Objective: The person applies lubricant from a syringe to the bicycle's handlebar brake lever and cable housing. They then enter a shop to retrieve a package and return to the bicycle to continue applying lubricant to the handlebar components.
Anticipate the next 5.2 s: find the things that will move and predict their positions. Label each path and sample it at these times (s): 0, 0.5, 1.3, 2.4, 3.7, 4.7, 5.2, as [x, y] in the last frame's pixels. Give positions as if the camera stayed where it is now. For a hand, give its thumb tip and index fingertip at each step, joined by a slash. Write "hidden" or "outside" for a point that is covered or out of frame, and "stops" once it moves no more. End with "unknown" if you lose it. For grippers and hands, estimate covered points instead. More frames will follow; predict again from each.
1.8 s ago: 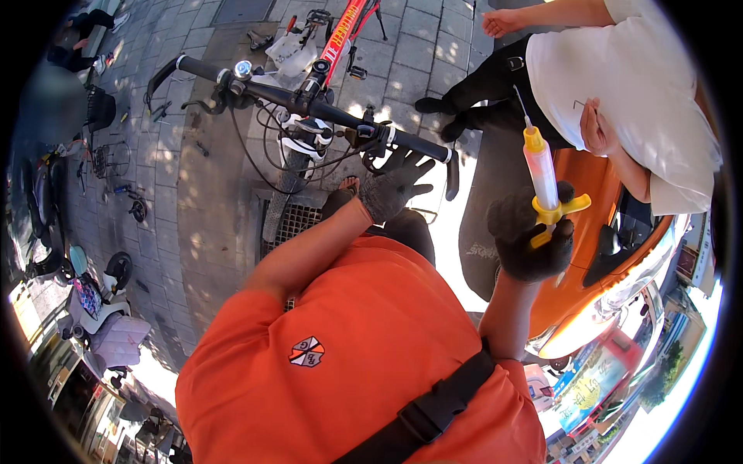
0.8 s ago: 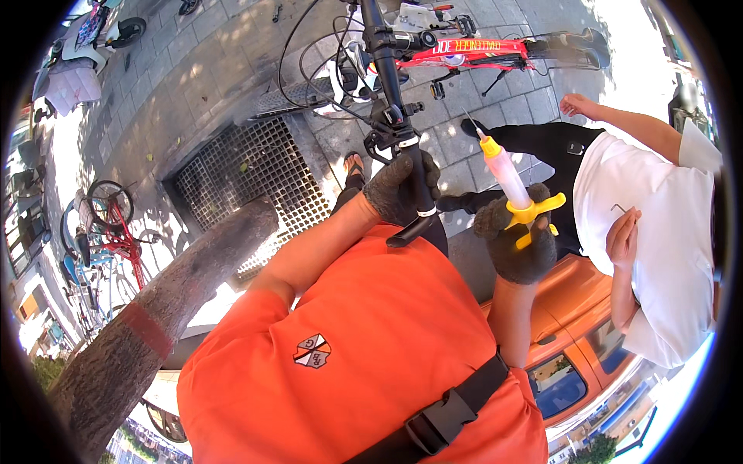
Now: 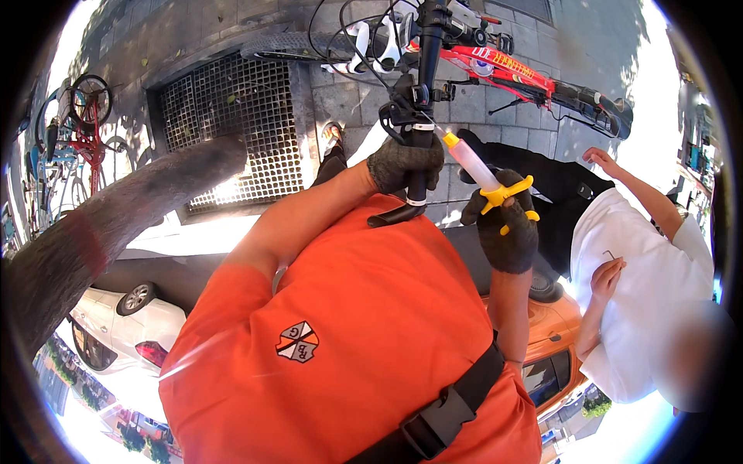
syringe with yellow handle: [477, 169] [473, 166] [465, 158] [453, 145] stops
left hand: [435, 154]/[440, 161] [436, 162]/[443, 162] [435, 169]/[442, 168] [437, 174]/[447, 168] [406, 171]/[440, 166] [402, 154]/[441, 166] [415, 175]/[442, 173]
right hand: [514, 203]/[499, 173] [510, 199]/[496, 172] [488, 185]/[491, 161] [469, 168]/[479, 141] [462, 172]/[479, 144] stops

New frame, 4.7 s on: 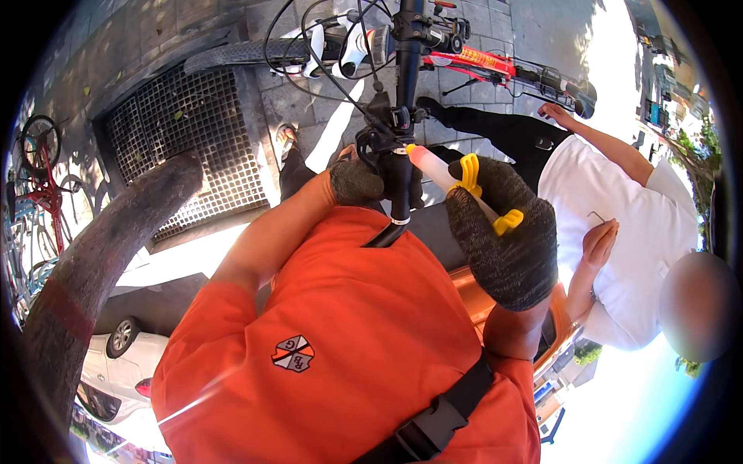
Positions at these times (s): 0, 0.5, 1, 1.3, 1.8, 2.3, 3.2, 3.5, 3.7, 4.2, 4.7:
syringe with yellow handle: [440, 172] [441, 174] [441, 175] [440, 176] [441, 175] [441, 179] [424, 133] [407, 53] [409, 17] [390, 2] outside
red mountain bicycle: [453, 56] [455, 58] [455, 58] [455, 57] [456, 56] [456, 60] [455, 60] [432, 59] [429, 47] [458, 40] [456, 32]
left hand: [382, 169]/[417, 171] [396, 187]/[418, 177] [400, 189]/[421, 180] [396, 190]/[419, 179] [389, 189]/[415, 178] [395, 191]/[416, 170] [348, 133]/[391, 147] [315, 67]/[366, 103] [299, 46]/[360, 79] [263, 62]/[335, 63] [269, 66]/[327, 76]
right hand: [454, 199]/[464, 167] [456, 200]/[465, 168] [456, 202]/[465, 171] [456, 202]/[467, 174] [456, 202]/[469, 173] [459, 208]/[467, 174] [443, 156]/[444, 106] [421, 53]/[439, 40] [429, 9]/[440, 4] [406, 2]/outside outside

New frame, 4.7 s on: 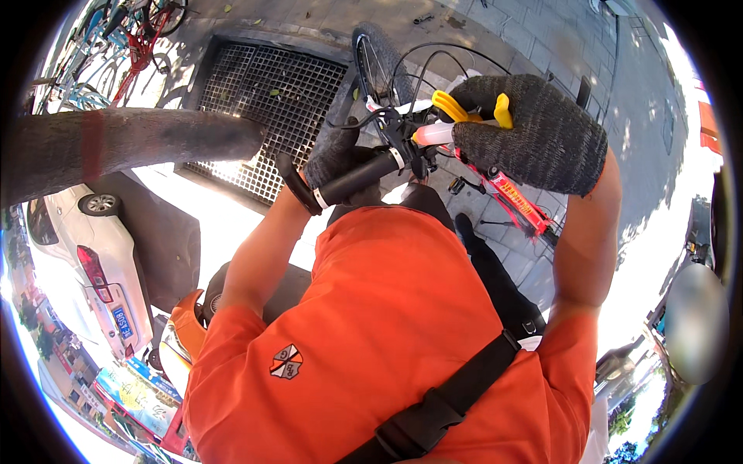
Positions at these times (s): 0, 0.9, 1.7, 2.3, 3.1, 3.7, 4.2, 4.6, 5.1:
syringe with yellow handle: [440, 133] [434, 137] [439, 134] [435, 136] [479, 78] [497, 68] [485, 75] [476, 82] [472, 85]
red mountain bicycle: [493, 180] [495, 185] [498, 192] [499, 191] [506, 181] [514, 179] [507, 183] [502, 185] [501, 187]
left hand: [356, 122]/[388, 155] [375, 157]/[352, 129] [375, 157]/[349, 136] [374, 160]/[351, 137] [377, 97]/[384, 62] [407, 67]/[433, 25] [396, 83]/[402, 47] [382, 96]/[384, 61] [386, 100]/[385, 62]
right hand: [446, 140]/[463, 125] [444, 143]/[442, 108] [453, 139]/[464, 117] [447, 147]/[441, 107] [503, 77]/[493, 44] [515, 67]/[501, 35] [505, 74]/[494, 45] [495, 79]/[485, 51] [489, 81]/[484, 51]

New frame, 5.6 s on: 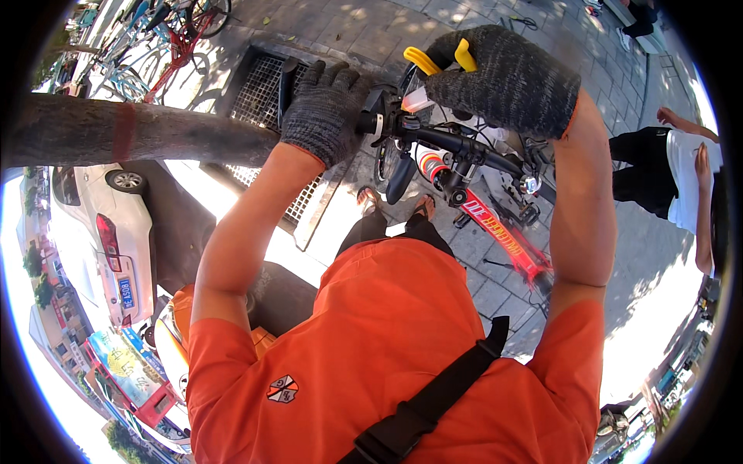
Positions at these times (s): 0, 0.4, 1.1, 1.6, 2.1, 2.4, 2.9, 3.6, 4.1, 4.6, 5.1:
syringe with yellow handle: [419, 99] [416, 102] [409, 105] [408, 103] [413, 104] [409, 106] [407, 106] [405, 108] [402, 112] stops
left hand: [363, 117]/[368, 75] [360, 120]/[360, 81] [361, 119]/[363, 82] [362, 115]/[363, 78] [360, 121]/[357, 82] [354, 125]/[352, 91] [361, 118]/[360, 77] [358, 119]/[355, 83] [352, 128]/[346, 98] [361, 122]/[357, 80] [350, 129]/[347, 100]
right hand: [431, 95]/[437, 68] [430, 96]/[434, 66] [420, 99]/[433, 72] [423, 96]/[427, 71] [423, 102]/[440, 83] [422, 102]/[428, 75] [426, 96]/[430, 70] [415, 103]/[425, 76] [407, 103]/[428, 80] [410, 103]/[429, 78] [405, 98]/[416, 72]

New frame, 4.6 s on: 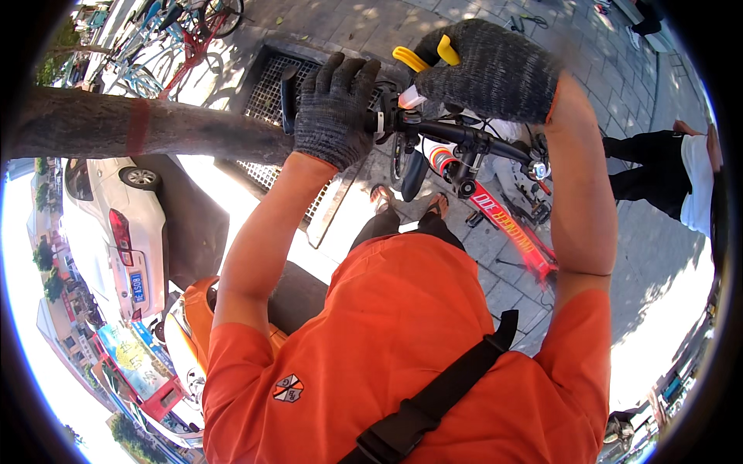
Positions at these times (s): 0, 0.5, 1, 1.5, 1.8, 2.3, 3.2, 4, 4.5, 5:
syringe with yellow handle: [412, 96] [412, 97] [415, 96] [453, 72] [466, 71] [448, 75] stops
red mountain bicycle: [483, 202] [485, 201] [487, 200] [487, 198] [488, 199] [487, 196] [489, 191] stops
left hand: [376, 112]/[370, 70] [364, 120]/[361, 91] [375, 116]/[370, 71] [383, 87]/[388, 61] [388, 85]/[395, 57] [378, 94]/[380, 66] [381, 96]/[379, 69] [383, 92]/[378, 67] [383, 94]/[379, 67] [388, 95]/[392, 60]
right hand: [423, 88]/[442, 65] [419, 83]/[429, 60] [430, 81]/[440, 57] [465, 62]/[471, 60] [486, 60]/[484, 61] [457, 69]/[467, 59] [449, 73]/[463, 53] [456, 74]/[462, 47] [448, 73]/[462, 52] [450, 72]/[461, 51]

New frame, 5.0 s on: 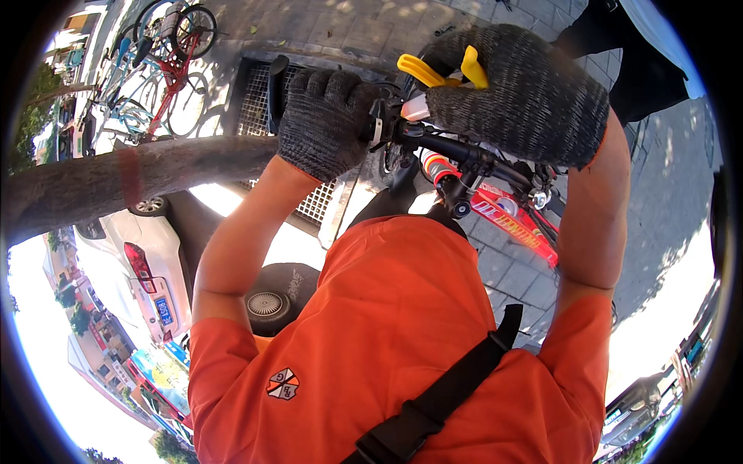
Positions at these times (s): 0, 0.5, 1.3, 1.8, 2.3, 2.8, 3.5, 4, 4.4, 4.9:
syringe with yellow handle: [417, 108] [420, 108] [446, 105] [453, 110] [452, 112] [479, 67] [504, 74] stops
left hand: [368, 119]/[365, 80] [361, 119]/[354, 89] [363, 121]/[359, 83] [361, 123]/[360, 82] [358, 120]/[356, 88] [359, 123]/[356, 86] [347, 112]/[352, 77] [345, 120]/[351, 85] [345, 118]/[351, 83] [354, 114]/[364, 78]
right hand: [422, 111]/[437, 71] [423, 116]/[439, 75] [469, 106]/[461, 75] [472, 112]/[466, 82] [480, 110]/[471, 81] [515, 95]/[505, 75] [532, 103]/[522, 87] stops

